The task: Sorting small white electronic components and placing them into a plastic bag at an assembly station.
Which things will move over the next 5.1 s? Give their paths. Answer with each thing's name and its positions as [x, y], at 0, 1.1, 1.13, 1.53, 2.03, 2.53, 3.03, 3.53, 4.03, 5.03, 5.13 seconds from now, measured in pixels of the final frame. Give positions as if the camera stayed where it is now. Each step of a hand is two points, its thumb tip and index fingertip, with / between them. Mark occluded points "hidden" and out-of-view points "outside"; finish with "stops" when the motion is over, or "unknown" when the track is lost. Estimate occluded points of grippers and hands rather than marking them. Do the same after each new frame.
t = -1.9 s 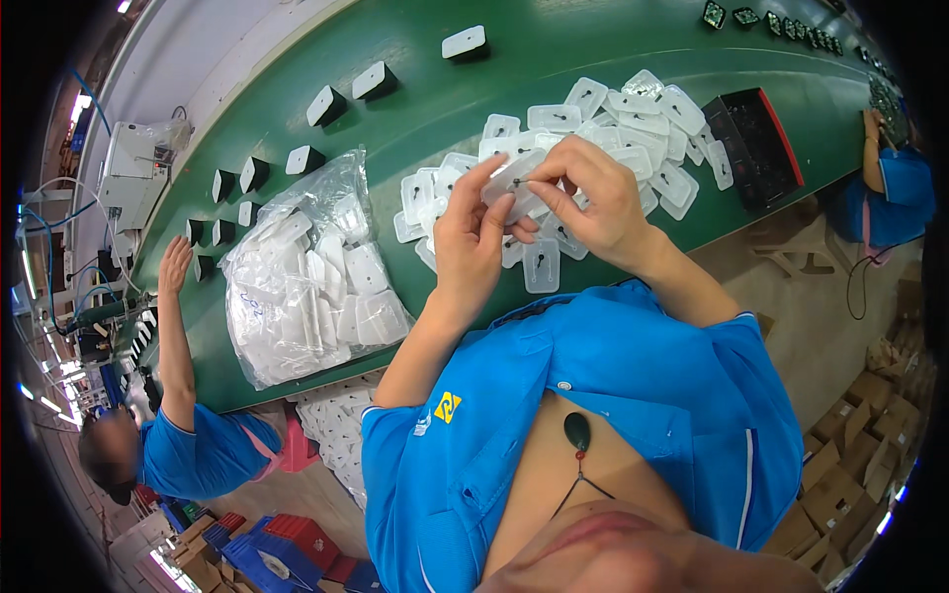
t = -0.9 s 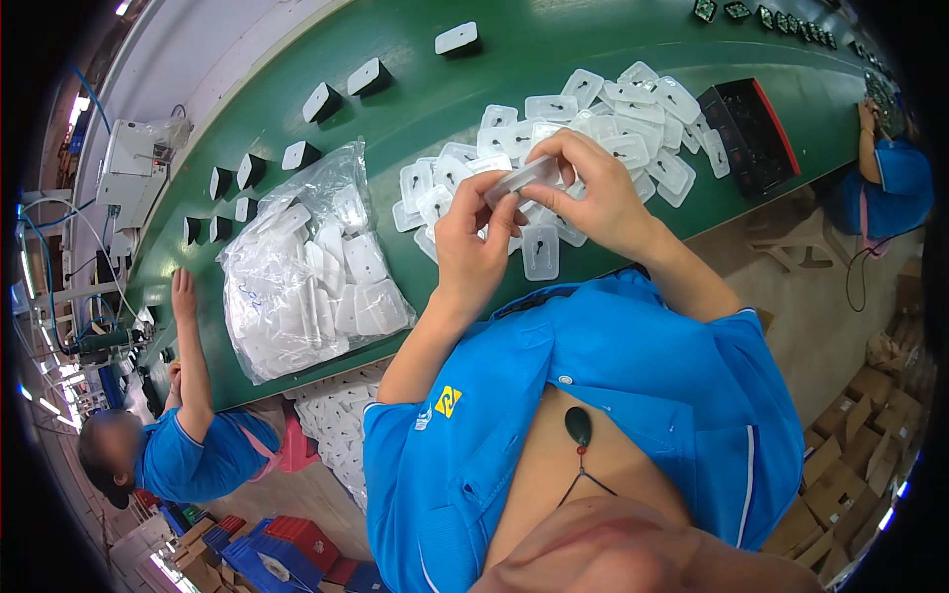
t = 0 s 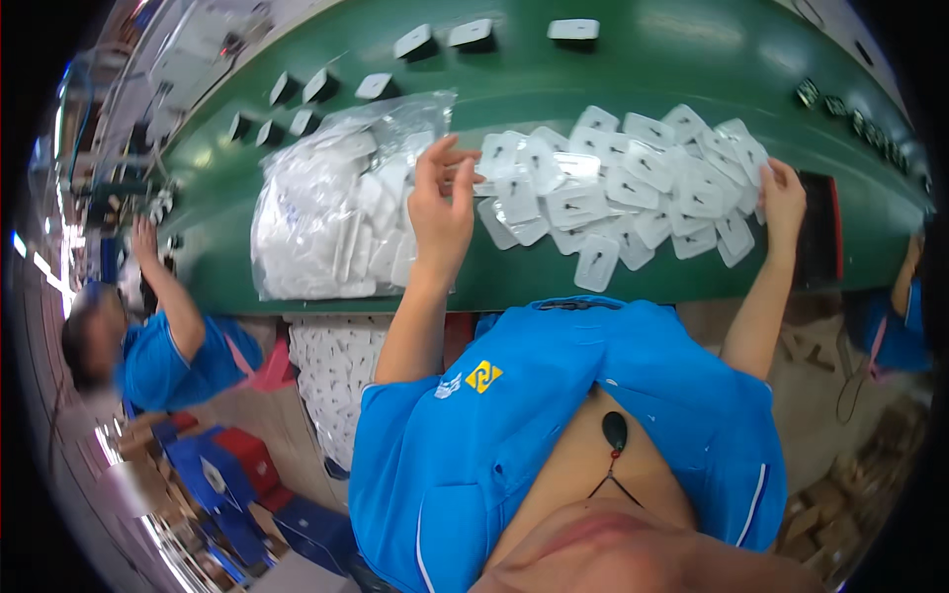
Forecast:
translucent white plastic cover: hidden [347, 148] [349, 147] [439, 147] [586, 184] [599, 193] [600, 178] [603, 175] [601, 182] [750, 158] [756, 158]
left hand: [469, 170]/[457, 143] [348, 152]/[347, 143] [347, 150]/[345, 141] [420, 152]/[420, 135] [577, 191]/[597, 175] [593, 192]/[606, 178] [591, 193]/[596, 163] [591, 199]/[587, 176] [591, 198]/[582, 178] [524, 174]/[520, 150] [500, 167]/[497, 148]
right hand: [762, 168]/[764, 162] [808, 227]/[809, 231] [809, 227]/[809, 232] [826, 217]/[825, 218] [646, 169]/[644, 168] [619, 192]/[618, 186] [620, 197]/[624, 193] [610, 203]/[615, 203] [615, 193]/[629, 183] [760, 173]/[767, 166] [765, 177]/[771, 172]

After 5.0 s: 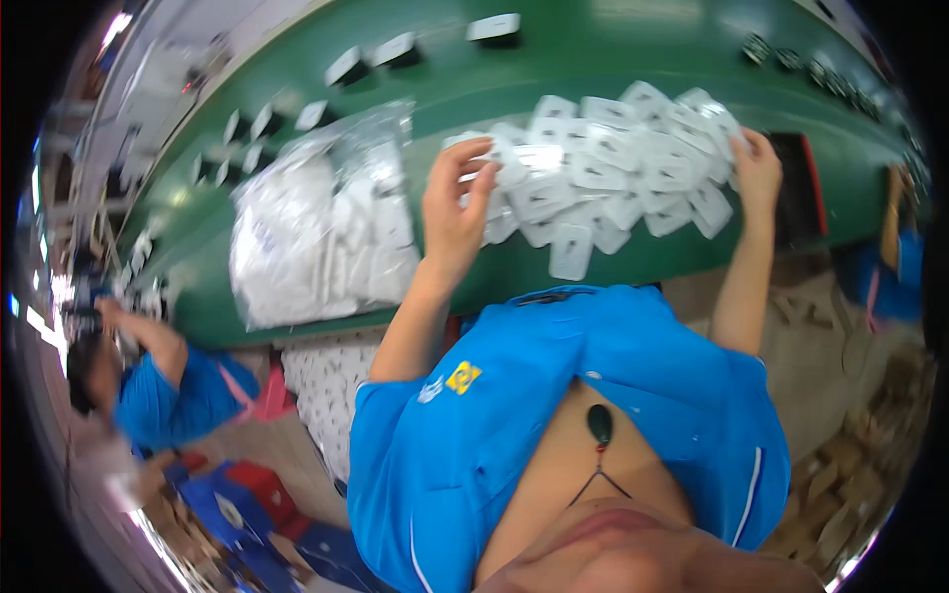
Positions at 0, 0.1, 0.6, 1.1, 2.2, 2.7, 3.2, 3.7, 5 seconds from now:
translucent white plastic cover: hidden hidden hidden [383, 170] [572, 189] [557, 166] [564, 161] [566, 170] [731, 137]
left hand: [490, 171]/[484, 147] [465, 167]/[460, 148] [364, 170]/[354, 157] [377, 171]/[369, 158] [556, 182]/[570, 166] [548, 181]/[545, 152] [551, 185]/[545, 162] [552, 189]/[545, 169] [486, 174]/[477, 147]
right hand: [736, 144]/[743, 136] [741, 148]/[747, 141] [810, 176]/[816, 178] [794, 191]/[797, 198] [580, 171]/[583, 171] [581, 179]/[584, 179] [568, 184]/[579, 185] [577, 174]/[587, 163] [745, 147]/[750, 139]

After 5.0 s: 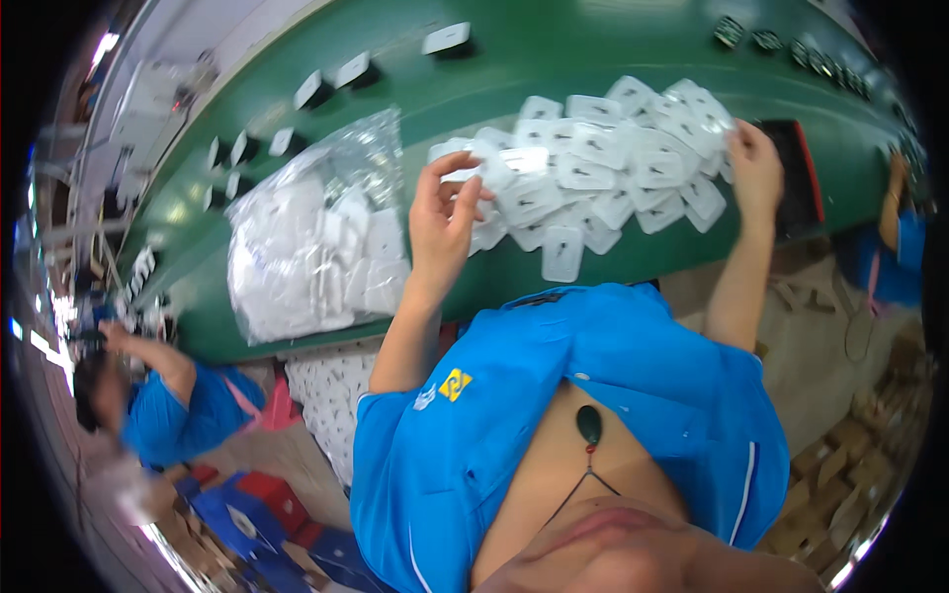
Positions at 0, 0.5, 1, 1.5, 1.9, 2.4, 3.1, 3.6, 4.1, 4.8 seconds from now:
translucent white plastic cover: hidden hidden hidden hidden hidden [334, 221] [527, 192] [558, 215] [548, 185] [538, 182]
left hand: [467, 185]/[457, 158] [307, 211]/[291, 201] [278, 241]/[265, 241] [348, 305]/[343, 293] [325, 223]/[312, 202] [334, 220]/[317, 213] [498, 195]/[505, 170] [534, 203]/[553, 192] [531, 196]/[532, 165] [533, 202]/[522, 173]
right hand: [731, 134]/[736, 125] [781, 167]/[786, 173] [781, 165]/[786, 170] [779, 165]/[785, 171] [779, 170]/[783, 171] [785, 169]/[787, 172] [601, 177]/[602, 164] [566, 194]/[567, 190] [569, 200]/[578, 200] [557, 202]/[566, 202]

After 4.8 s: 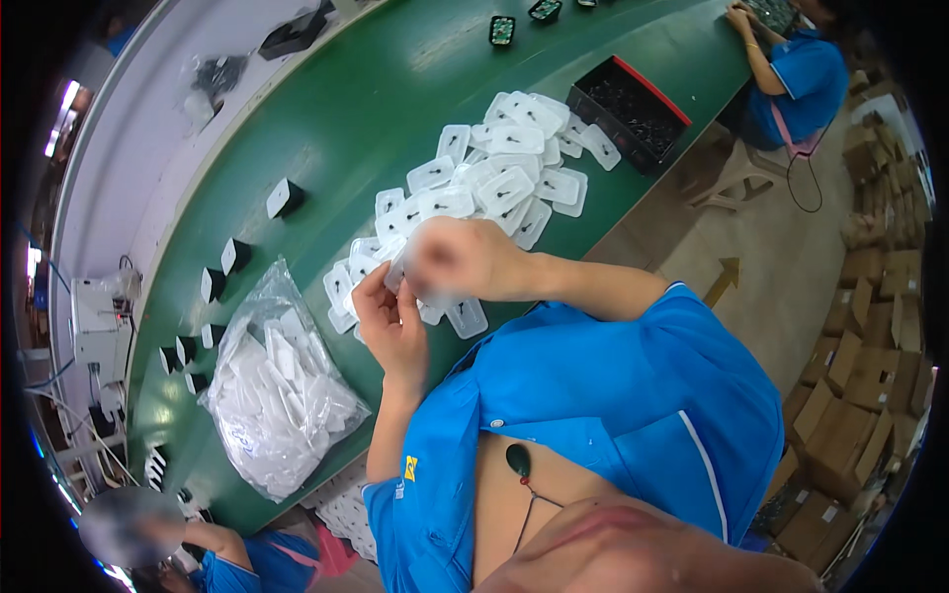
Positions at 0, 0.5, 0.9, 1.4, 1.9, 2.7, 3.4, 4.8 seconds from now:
translucent white plastic cover: [400, 267] [400, 276] [417, 264] [422, 267] [375, 260] [360, 231] stops
translucent white plastic cover: hidden hidden hidden hidden hidden [270, 344] [259, 343] [438, 285]
left hand: [410, 283]/[389, 265] [405, 282]/[382, 266] [412, 285]/[390, 266] [399, 288]/[385, 270] [354, 268]/[355, 261] [273, 355]/[260, 347] [265, 353]/[256, 345] [420, 285]/[413, 269]
right hand: [428, 272]/[434, 268] [426, 273]/[432, 269] [430, 267]/[430, 250] [435, 274]/[431, 257] [626, 83]/[632, 82] [647, 100]/[649, 97] [646, 87]/[645, 84] [425, 262]/[423, 261]

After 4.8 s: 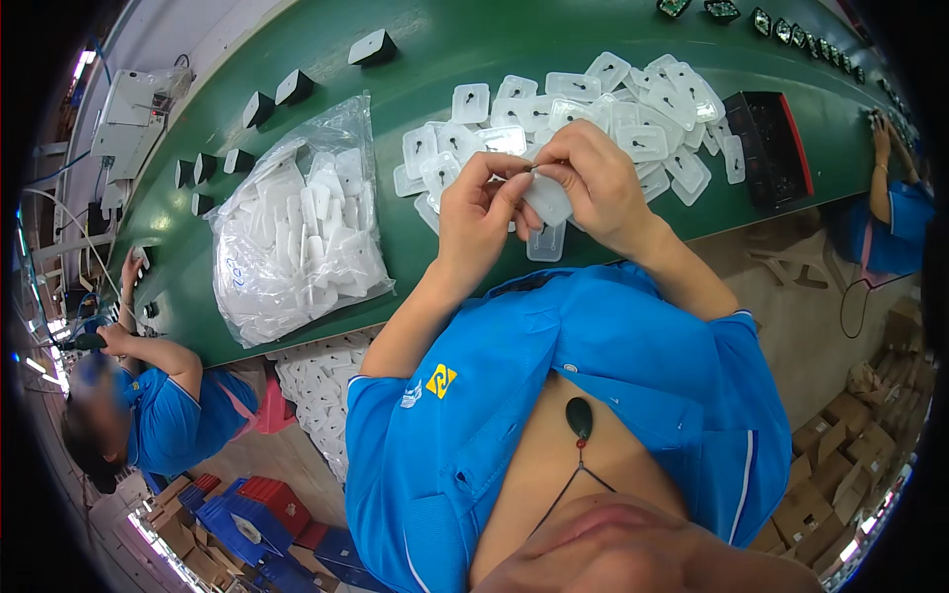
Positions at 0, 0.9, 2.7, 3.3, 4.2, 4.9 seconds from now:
translucent white plastic cover: [546, 196] [527, 150] [689, 91] hidden hidden hidden
translucent white plastic cover: hidden hidden hidden [324, 193] [335, 178] [548, 233]
left hand: [525, 186]/[527, 167] [517, 175]/[507, 166] [404, 181]/[400, 160] [324, 203]/[306, 188] [310, 199]/[311, 181] [534, 248]/[551, 236]
right hand: [545, 167]/[545, 165] [530, 169]/[538, 171] [677, 110]/[675, 97] [768, 139]/[772, 141] [776, 143]/[780, 137] [564, 245]/[560, 225]

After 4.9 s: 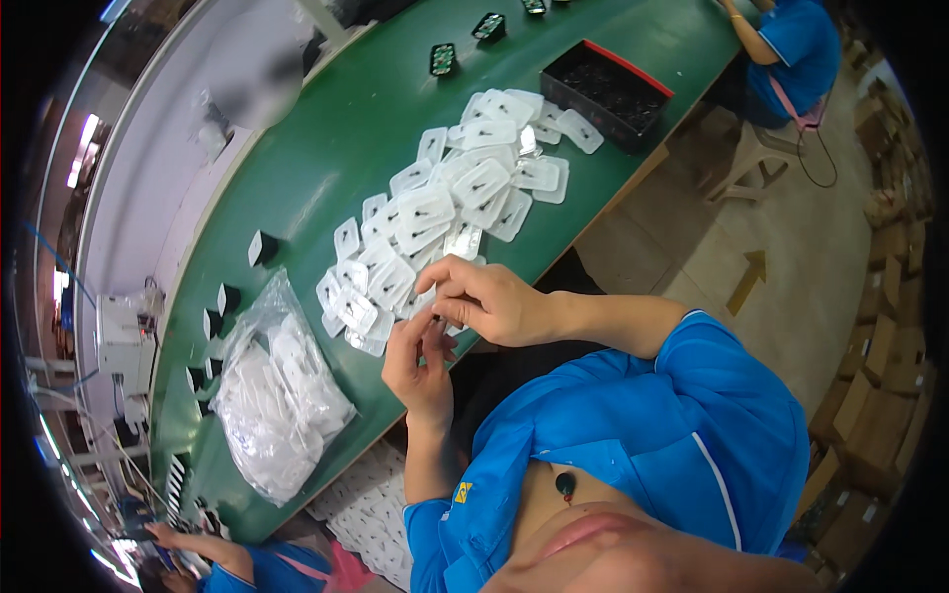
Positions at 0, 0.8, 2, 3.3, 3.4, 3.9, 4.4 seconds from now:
translucent white plastic cover: [427, 307] [360, 243] [359, 242] [359, 229] [360, 229] [354, 232] [375, 220]
left hand: [430, 325]/[434, 308] [353, 252]/[346, 230] [358, 254]/[354, 238] [367, 253]/[340, 237] [369, 254]/[342, 239] [362, 248]/[346, 238] [375, 246]/[354, 233]
right hand: [443, 309]/[428, 295] [361, 229]/[361, 225] [370, 237]/[367, 231] [375, 236]/[375, 232] [376, 238]/[376, 233] [368, 223]/[364, 207] [390, 226]/[383, 216]

